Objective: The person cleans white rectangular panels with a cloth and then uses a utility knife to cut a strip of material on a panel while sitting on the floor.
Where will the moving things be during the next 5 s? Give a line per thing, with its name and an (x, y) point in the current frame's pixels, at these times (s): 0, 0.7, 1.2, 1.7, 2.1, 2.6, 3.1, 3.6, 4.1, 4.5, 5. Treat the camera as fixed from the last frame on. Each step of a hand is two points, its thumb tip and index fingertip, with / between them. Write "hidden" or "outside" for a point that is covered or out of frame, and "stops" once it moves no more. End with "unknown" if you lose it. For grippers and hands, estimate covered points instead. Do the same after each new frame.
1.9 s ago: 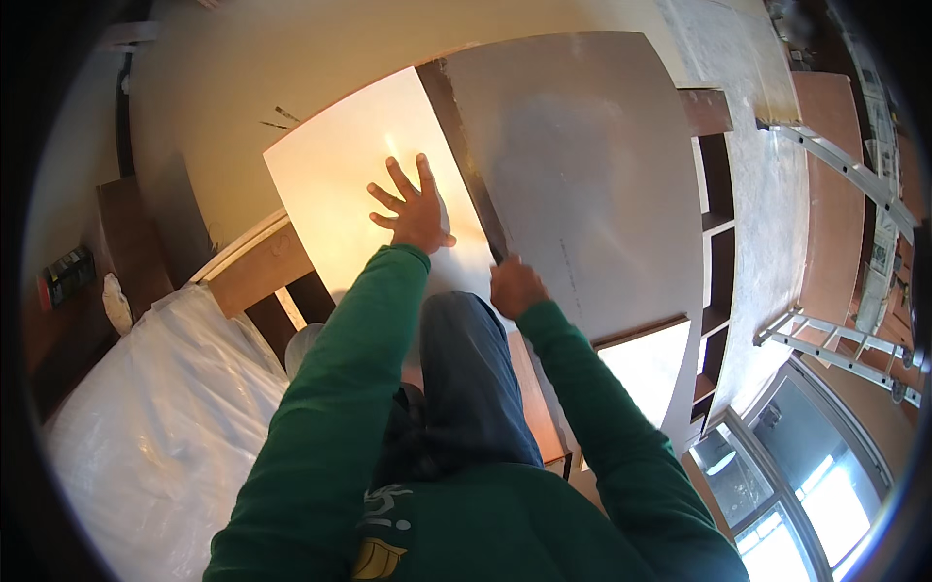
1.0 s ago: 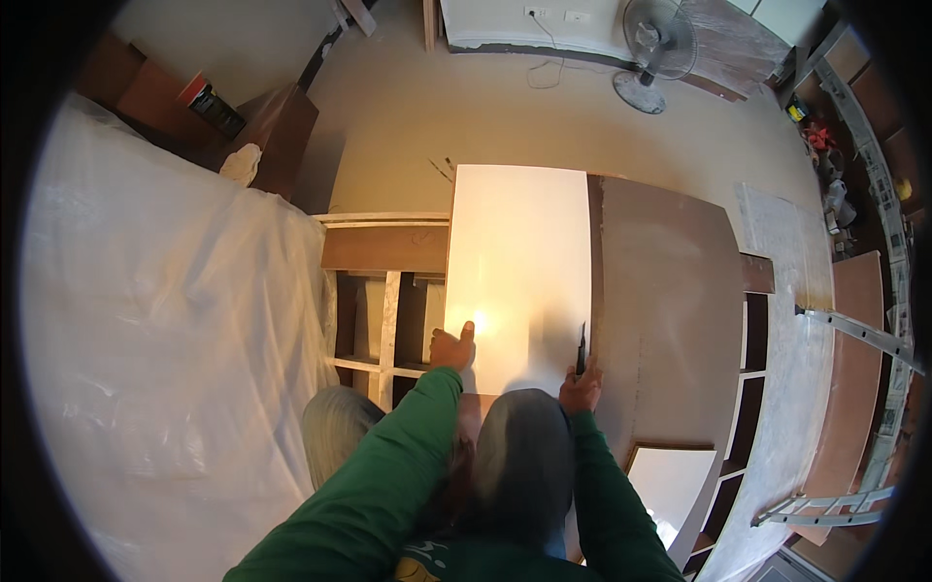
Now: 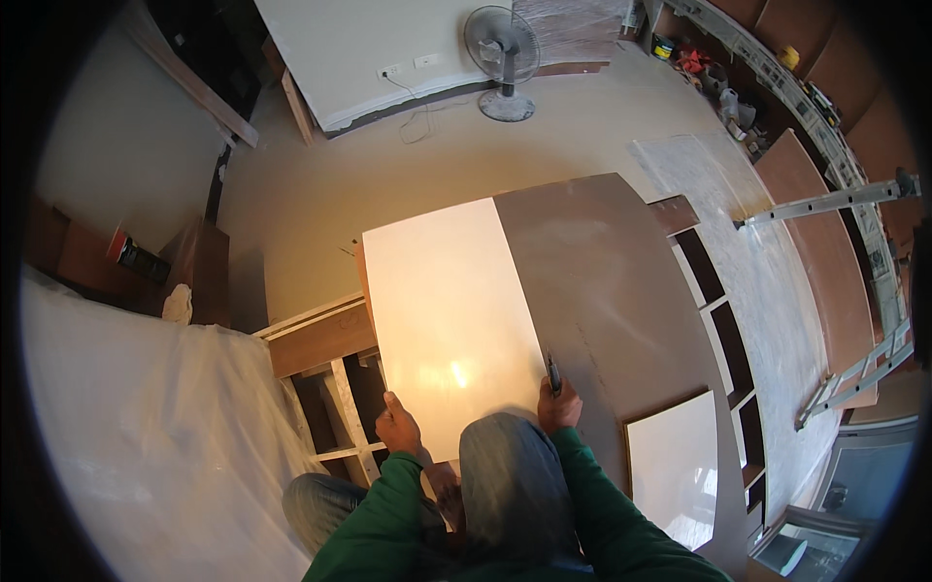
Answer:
glossy white rectangular panel: (449, 323) (549, 164) (529, 276) (522, 283) (506, 322) (533, 296) (571, 290) (555, 331) (549, 328) (534, 324) (491, 299)
black utility knife: (555, 377) (582, 295) (604, 299) (587, 310) (637, 300) (709, 282) (693, 354) (636, 398) (612, 402) (603, 420) (595, 437)
left hand: (391, 391)/(402, 423) (421, 288)/(386, 309) (458, 333)/(416, 329) (436, 327)/(399, 307) (308, 365)/(287, 351) (332, 287)/(331, 270) (459, 246)/(455, 226) (440, 254)/(424, 230) (439, 290)/(450, 298) (458, 305)/(455, 316) (425, 273)/(422, 278)
right hand: (545, 380)/(552, 390) (569, 291)/(559, 291) (627, 279)/(604, 258) (618, 281)/(602, 275) (658, 302)/(640, 295) (694, 295)/(677, 285) (679, 349)/(672, 335) (622, 391)/(618, 385) (595, 394)/(591, 390) (589, 414)/(590, 409) (576, 441)/(588, 440)

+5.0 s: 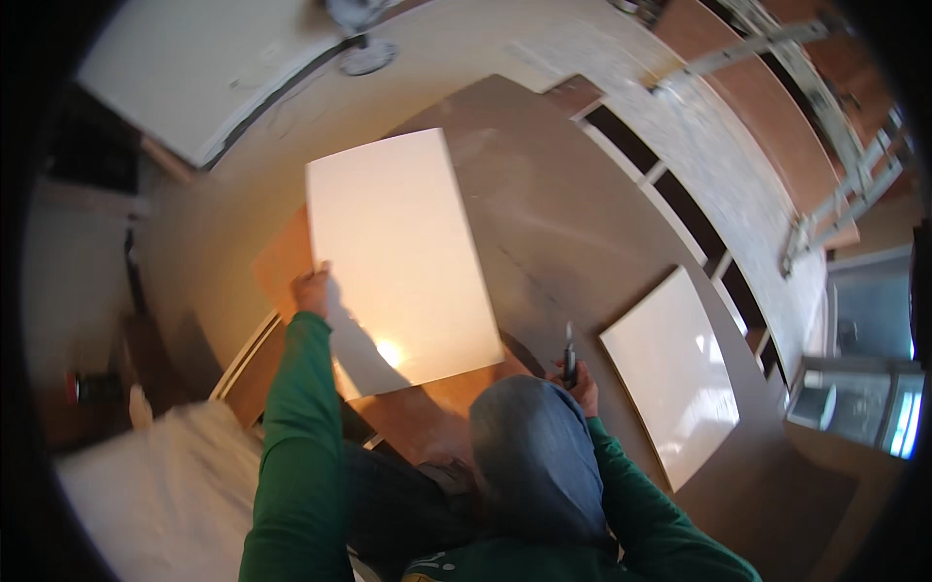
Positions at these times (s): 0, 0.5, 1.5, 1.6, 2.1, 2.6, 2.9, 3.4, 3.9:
glossy white rectangular panel: (396, 262) (371, 255) (383, 240) stops
glossy white rectangular panel: (676, 372) (674, 371) (694, 367) (669, 371) (704, 371) (715, 343) (626, 315) (593, 299) (615, 286)
black utility knife: (569, 361) (691, 461) (707, 491) (696, 490) (735, 496) (742, 486) (715, 463) (713, 447) (739, 406)
left hand: (327, 265)/(328, 271) (297, 252)/(296, 262) (648, 349)/(629, 308) (621, 344)/(603, 315) (682, 307)/(662, 296) (679, 201)/(656, 195) (608, 142)/(563, 152) (564, 129)/(536, 138) (546, 303)/(530, 327)
right hand: (550, 374)/(564, 366) (682, 454)/(682, 458) (711, 474)/(702, 479) (696, 477)/(687, 481) (728, 490)/(723, 493) (739, 490)/(723, 484) (708, 473)/(685, 468) (710, 443)/(691, 444) (721, 408)/(722, 395)

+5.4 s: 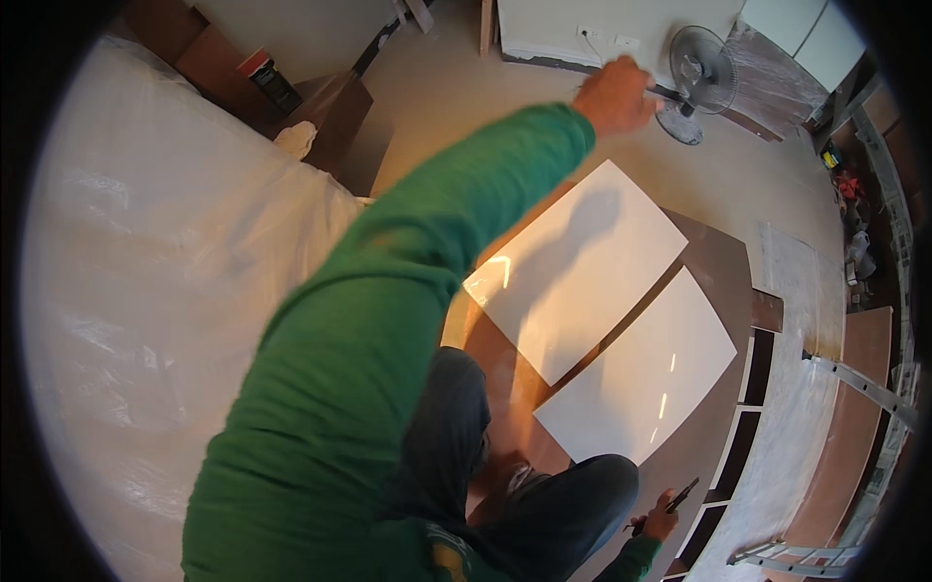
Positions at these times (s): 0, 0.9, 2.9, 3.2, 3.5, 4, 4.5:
black utility knife: (670, 506) hidden (374, 70) (344, 100) (329, 115) hidden hidden
white cloth: (294, 140) (294, 140) (294, 140) (293, 140) (266, 94) (363, 39) (496, 114)
left hand: (657, 109)/(649, 89) (320, 514)/(324, 483) (327, 152)/(316, 159) (321, 145)/(318, 150) (293, 103)/(283, 111) (371, 42)/(373, 55) (643, 103)/(642, 111)
right hand: (674, 488)/(658, 506) outside (375, 63)/(370, 66) (350, 94)/(345, 96) (327, 107)/(321, 109) (343, 67)/(359, 82) (476, 129)/(497, 138)

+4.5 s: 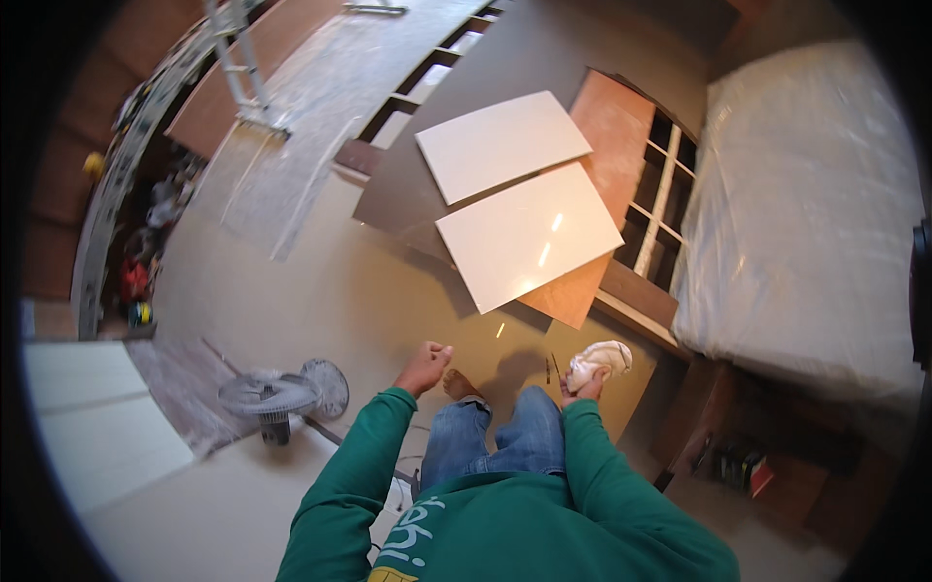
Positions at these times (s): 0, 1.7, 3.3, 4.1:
glossy white rectangular panel: (530, 236) (556, 253) (566, 260) (566, 260)
glossy white rectangular panel: (502, 144) (502, 147) (476, 177) (476, 177)
white cloth: (599, 364) (557, 287) (444, 214) (552, 176)
left hand: (453, 350)/(445, 353) (452, 155)/(442, 139) (408, 223)/(427, 178) (401, 223)/(423, 181)
right hand: (606, 365)/(584, 361) (560, 287)/(559, 291) (440, 211)/(453, 218) (554, 167)/(558, 181)

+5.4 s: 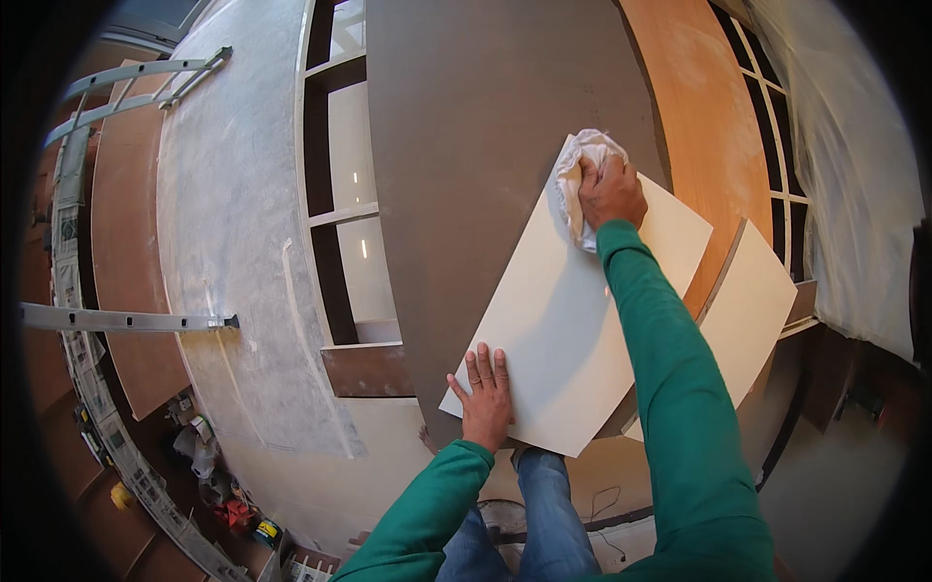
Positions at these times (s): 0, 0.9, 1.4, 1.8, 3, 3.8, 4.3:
white cloth: (587, 182) (563, 170) (495, 334) (492, 406) (563, 434) (541, 399) (630, 333)
left hand: (508, 417)/(494, 353) (512, 416)/(462, 367) (502, 419)/(459, 363) (474, 360)/(472, 308) (516, 325)/(560, 237) (619, 303)/(632, 239) (621, 302)/(643, 255)
right hand: (583, 162)/(606, 174) (556, 144)/(584, 152) (494, 317)/(519, 313) (493, 391)/(509, 390) (580, 428)/(576, 437) (563, 404)/(568, 417) (638, 343)/(644, 352)

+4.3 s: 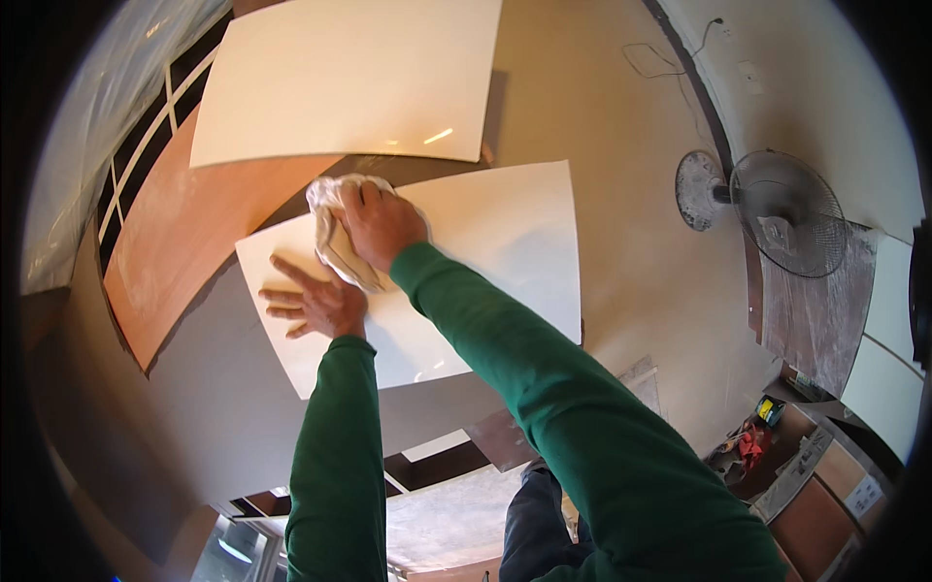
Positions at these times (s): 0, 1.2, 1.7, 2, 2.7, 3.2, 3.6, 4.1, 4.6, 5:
white cloth: (344, 230) (289, 246) (522, 190) (549, 327) (410, 145) (437, 126) (462, 48) (467, 22) (316, 33) (266, 35)
left hand: (327, 249)/(274, 260) (293, 290)/(273, 293) (289, 262)/(258, 281) (293, 260)/(261, 279) (301, 271)/(270, 286) (272, 108)/(245, 126) (275, 102)/(247, 115) (273, 105)/(246, 115) (289, 111)/(262, 123) (283, 111)/(259, 125)
right hand: (352, 208)/(361, 190) (291, 243)/(291, 223) (534, 169)/(549, 160) (555, 303)/(569, 285) (409, 124)/(415, 105) (434, 101)/(440, 86) (454, 32)/(469, 23) (462, 11)/(468, 3) (304, 24)/(302, 13) (248, 27)/(251, 19)

